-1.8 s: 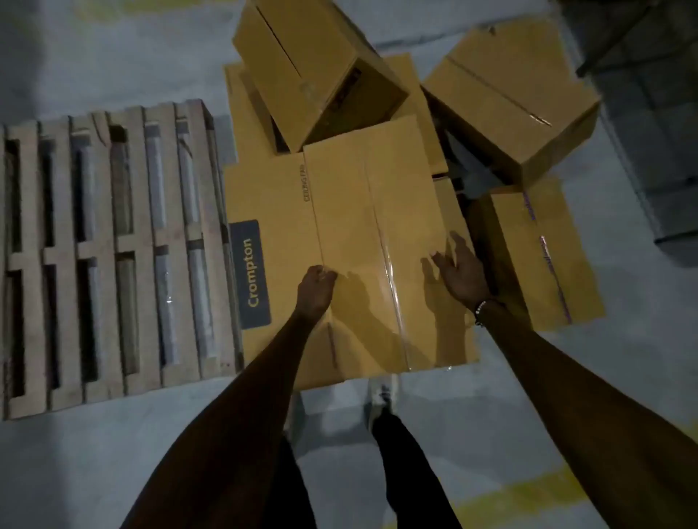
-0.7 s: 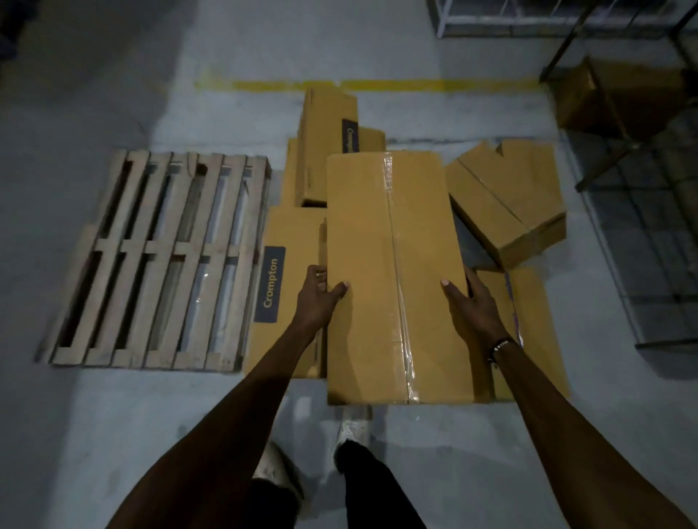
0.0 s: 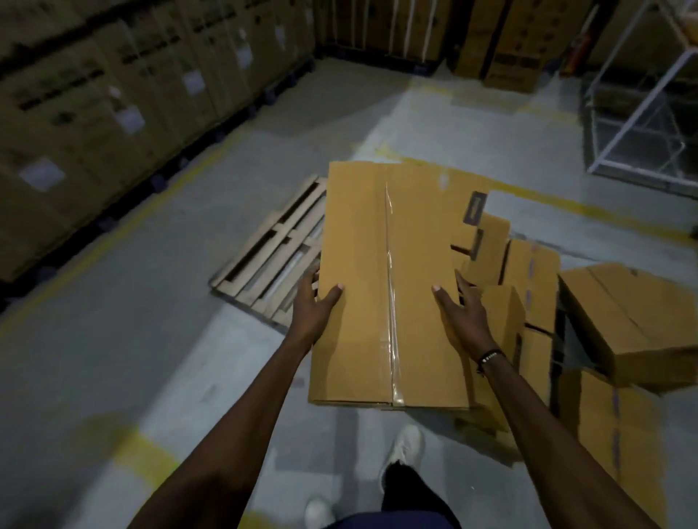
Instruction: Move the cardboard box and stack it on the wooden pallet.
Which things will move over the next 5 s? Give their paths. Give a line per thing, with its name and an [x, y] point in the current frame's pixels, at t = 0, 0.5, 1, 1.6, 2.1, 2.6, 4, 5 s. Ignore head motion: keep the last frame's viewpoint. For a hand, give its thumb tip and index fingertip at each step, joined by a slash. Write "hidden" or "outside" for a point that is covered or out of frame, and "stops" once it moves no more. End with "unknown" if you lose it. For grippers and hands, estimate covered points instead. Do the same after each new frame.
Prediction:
taped brown cardboard box: [389, 284] [246, 268] [173, 205] [171, 133] [211, 103] [261, 128] [300, 192] [295, 187]
left hand: [341, 284]/[320, 265] [175, 285]/[148, 273] [105, 202]/[83, 197] [109, 115]/[98, 117] [156, 78]/[153, 78] [225, 106]/[224, 106] [276, 186]/[274, 182] [260, 195]/[263, 193]
right hand: [437, 289]/[455, 271] [274, 256]/[284, 234] [187, 183]/[198, 171] [172, 114]/[192, 111] [192, 80]/[223, 88] [257, 112]/[274, 113] [300, 197]/[312, 197] [289, 208]/[298, 210]

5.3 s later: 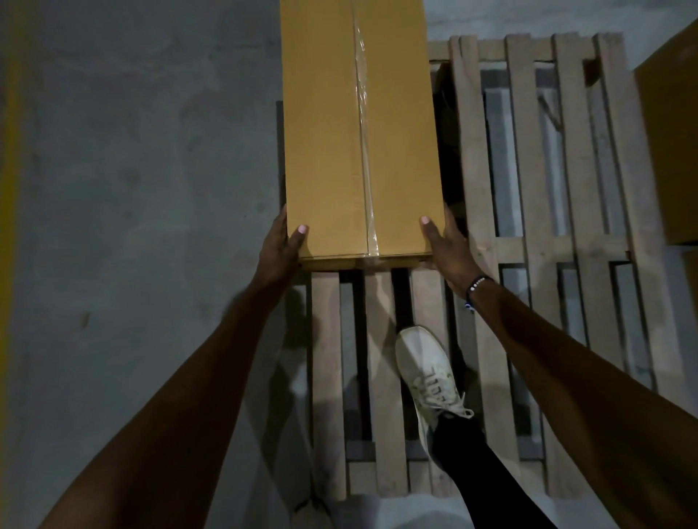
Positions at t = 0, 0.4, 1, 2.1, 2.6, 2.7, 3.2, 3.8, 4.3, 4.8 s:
left hand: [309, 224]/[298, 207] [295, 221]/[267, 201] unknown
right hand: [423, 220]/[436, 202] [452, 196]/[476, 175] unknown

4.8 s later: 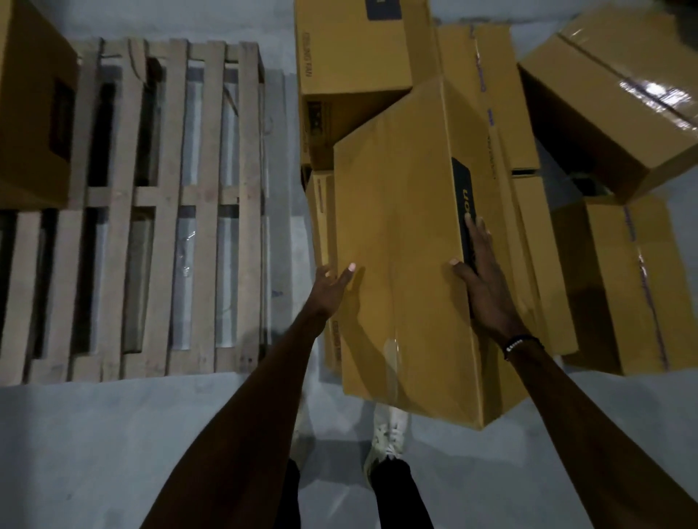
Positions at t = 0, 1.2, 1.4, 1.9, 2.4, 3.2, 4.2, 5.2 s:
taped brown cardboard box: [420, 256] [383, 286] [103, 460] hidden hidden hidden outside outside

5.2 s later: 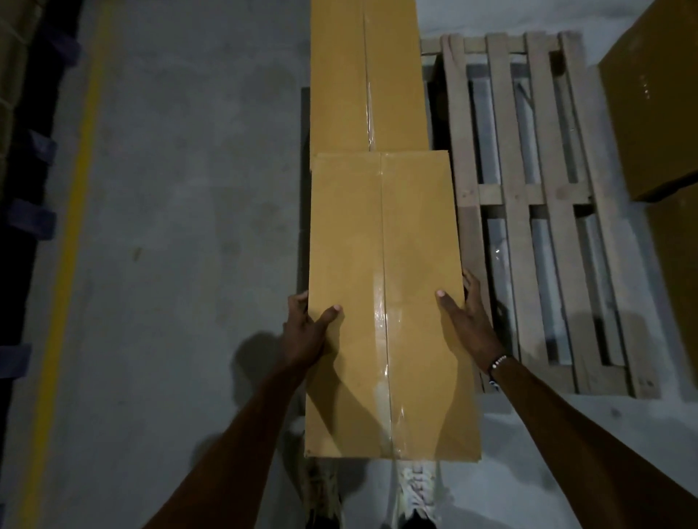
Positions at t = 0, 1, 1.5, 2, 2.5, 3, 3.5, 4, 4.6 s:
taped brown cardboard box: [386, 303] [378, 303] [374, 295] [375, 280] [375, 275] [373, 267] [364, 267] stops
left hand: [337, 307]/[314, 296] [330, 309]/[310, 299] [328, 318]/[309, 303] [314, 407]/[306, 386] [313, 414]/[305, 391] [312, 398]/[300, 378] [309, 392]/[291, 375] outside unknown
right hand: [439, 294]/[459, 268] [425, 296]/[442, 272] [422, 308]/[439, 283] [442, 401]/[448, 368] [441, 408]/[451, 374] [436, 398]/[449, 363] [437, 393]/[455, 359] outside unknown

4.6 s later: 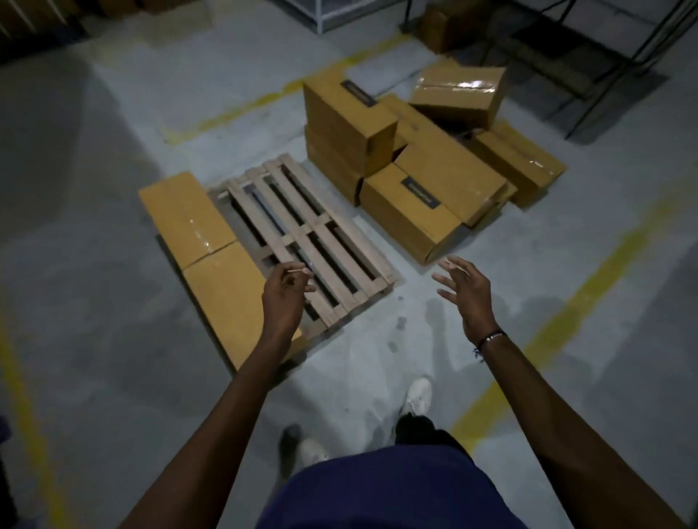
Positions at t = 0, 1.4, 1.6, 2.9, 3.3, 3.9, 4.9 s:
taped brown cardboard box: [453, 175] [453, 175] [453, 175] [451, 171] [446, 183] [449, 179] [476, 116]
left hand: [301, 271]/[305, 271] [465, 102]/[463, 107] [474, 96]/[472, 101] [438, 159]/[437, 164] [432, 179]/[432, 184] [447, 170]/[446, 175] [494, 81]/[470, 93]
right hand: [450, 267]/[446, 262] [557, 104]/[550, 104] [555, 91]/[550, 92] [472, 136]/[472, 130] [459, 155]/[461, 145] [472, 144]/[470, 141] [521, 62]/[510, 67]

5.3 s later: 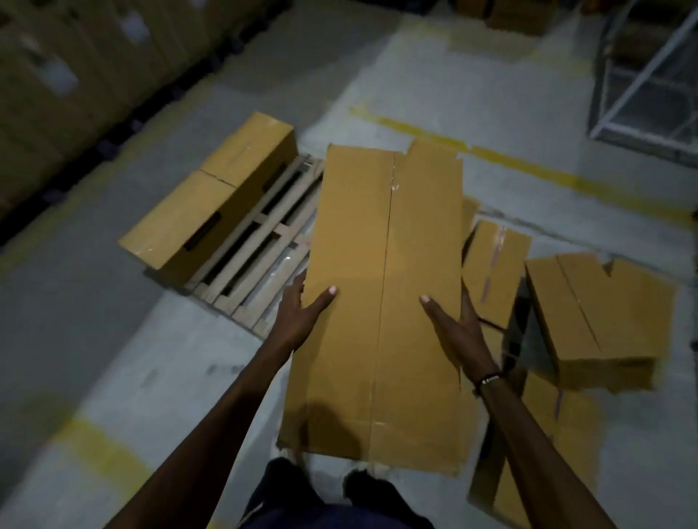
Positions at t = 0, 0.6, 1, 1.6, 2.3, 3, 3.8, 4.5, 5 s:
taped brown cardboard box: [382, 305] [155, 366] [57, 368] [19, 268] [56, 165] [80, 105] [166, 108] [244, 142] [267, 164]
left hand: [336, 285]/[315, 264] [16, 397]/[16, 370] outside outside outside [24, 65]/[48, 69] [132, 78]/[145, 86] [223, 121]/[223, 120] [248, 148]/[248, 146]
right hand: [425, 298]/[456, 275] [144, 356]/[182, 307] [12, 364]/[71, 307] outside/[10, 207] [25, 126]/[87, 122] [77, 82]/[121, 84] [169, 91]/[203, 95] [252, 132]/[276, 137] [274, 155]/[293, 160]

